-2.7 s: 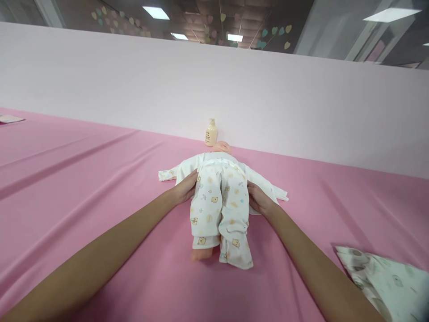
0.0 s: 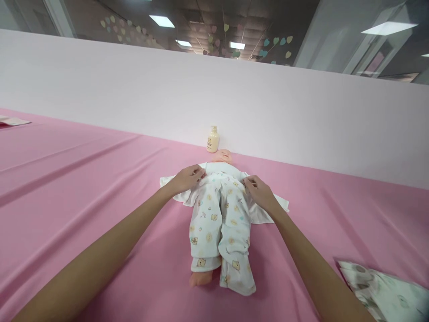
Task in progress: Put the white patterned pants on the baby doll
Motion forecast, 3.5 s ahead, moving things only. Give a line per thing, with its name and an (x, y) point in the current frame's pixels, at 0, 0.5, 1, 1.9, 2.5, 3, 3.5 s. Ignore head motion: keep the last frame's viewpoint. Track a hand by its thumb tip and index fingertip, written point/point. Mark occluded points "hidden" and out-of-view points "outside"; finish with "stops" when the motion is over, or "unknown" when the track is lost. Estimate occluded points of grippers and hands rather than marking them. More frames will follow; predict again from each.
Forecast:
left hand: (207, 171)/(204, 176) (217, 173)/(208, 176) (213, 170)/(208, 170) (203, 176)/(202, 177) (206, 193)/(211, 186) (206, 191)/(205, 187) (210, 195)/(211, 182)
right hand: (243, 179)/(242, 183) (230, 174)/(234, 175) (232, 172)/(236, 175) (243, 192)/(239, 187) (239, 197)/(232, 189) (240, 193)/(248, 192) (242, 198)/(234, 190)

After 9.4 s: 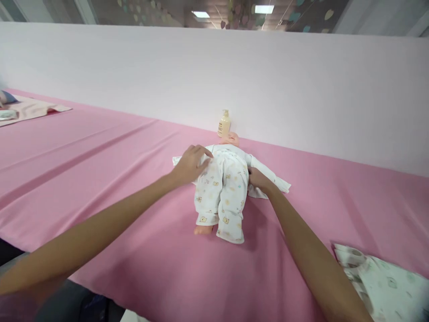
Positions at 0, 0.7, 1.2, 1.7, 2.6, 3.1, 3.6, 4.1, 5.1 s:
left hand: (210, 159)/(211, 159) (225, 147)/(220, 149) (218, 148)/(218, 147) (214, 166)/(217, 162) (215, 169)/(218, 157) (217, 170)/(220, 155) (217, 165)/(219, 154) (217, 161)/(220, 153) (215, 160)/(217, 154)
right hand: (241, 177)/(239, 173) (232, 149)/(237, 151) (242, 152)/(241, 150) (244, 171)/(239, 166) (242, 169)/(240, 163) (241, 168)/(241, 158) (241, 165)/(241, 158) (243, 167)/(239, 163) (244, 167)/(241, 162)

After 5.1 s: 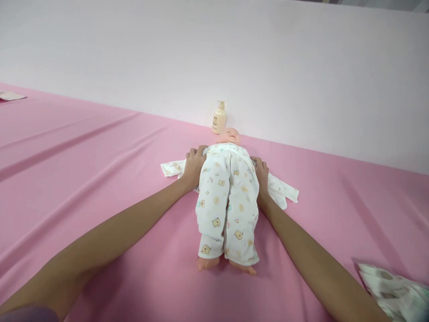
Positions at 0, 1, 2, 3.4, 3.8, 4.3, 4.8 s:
white patterned baby pants: (228, 197) (228, 195) (229, 197) (231, 197) (228, 197) (228, 208) (228, 207)
left hand: (210, 161)/(213, 154) (209, 160)/(211, 155) (212, 166)/(214, 168) (217, 153)/(219, 166) (216, 157)/(225, 167) (206, 259)/(206, 229) (198, 283)/(198, 269)
right hand: (245, 170)/(241, 163) (245, 169)/(243, 163) (245, 169)/(242, 163) (244, 169)/(242, 162) (243, 170)/(241, 165) (257, 224)/(251, 210) (231, 275)/(225, 281)

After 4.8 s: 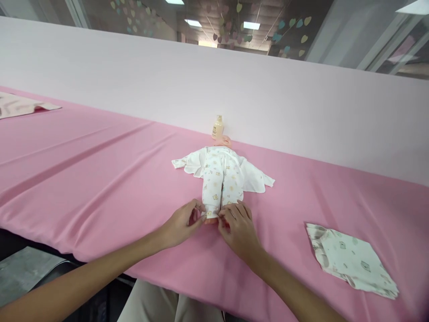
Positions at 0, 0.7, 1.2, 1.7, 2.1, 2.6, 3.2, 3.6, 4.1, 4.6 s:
white patterned baby pants: (223, 181) (221, 185) (223, 182) (223, 184) (222, 187) (221, 189) (220, 185) (219, 188) (219, 192) (219, 192)
left hand: (205, 218)/(204, 214) (187, 227)/(193, 224) (224, 220)/(222, 215) (220, 220)/(222, 220) (215, 232)/(218, 229) (197, 222)/(202, 221) (190, 224)/(185, 227) (184, 232)/(182, 232) (215, 149)/(213, 148) (206, 154)/(205, 155)
right hand: (224, 217)/(220, 219) (241, 224)/(242, 219) (245, 222)/(245, 217) (248, 228)/(247, 227) (251, 238)/(250, 236) (244, 234)/(248, 238) (220, 222)/(218, 225) (222, 229)/(222, 231) (235, 151)/(236, 151) (242, 162)/(243, 164)

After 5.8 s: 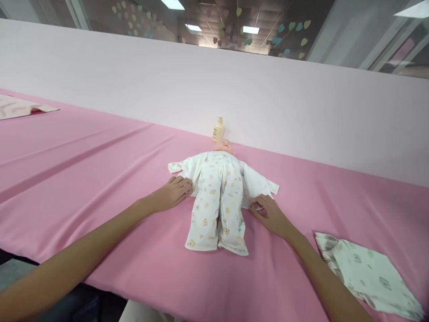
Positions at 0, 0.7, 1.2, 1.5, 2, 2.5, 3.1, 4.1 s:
white patterned baby pants: (219, 199) (219, 199) (219, 199) (220, 197) (224, 179) (216, 201) (216, 205) (216, 205)
baby doll: (221, 174) (221, 174) (221, 174) (221, 175) (222, 164) (218, 175) stops
left hand: (188, 193)/(189, 195) (198, 198)/(198, 195) (209, 216)/(194, 216) (216, 217)/(203, 221) unknown
right hand: (252, 207)/(251, 208) (244, 209)/(243, 207) (233, 221)/(244, 226) (223, 219)/(231, 221) (241, 192)/(240, 189) (228, 239)/(229, 232) (252, 254)/(257, 270) (246, 184)/(251, 183)

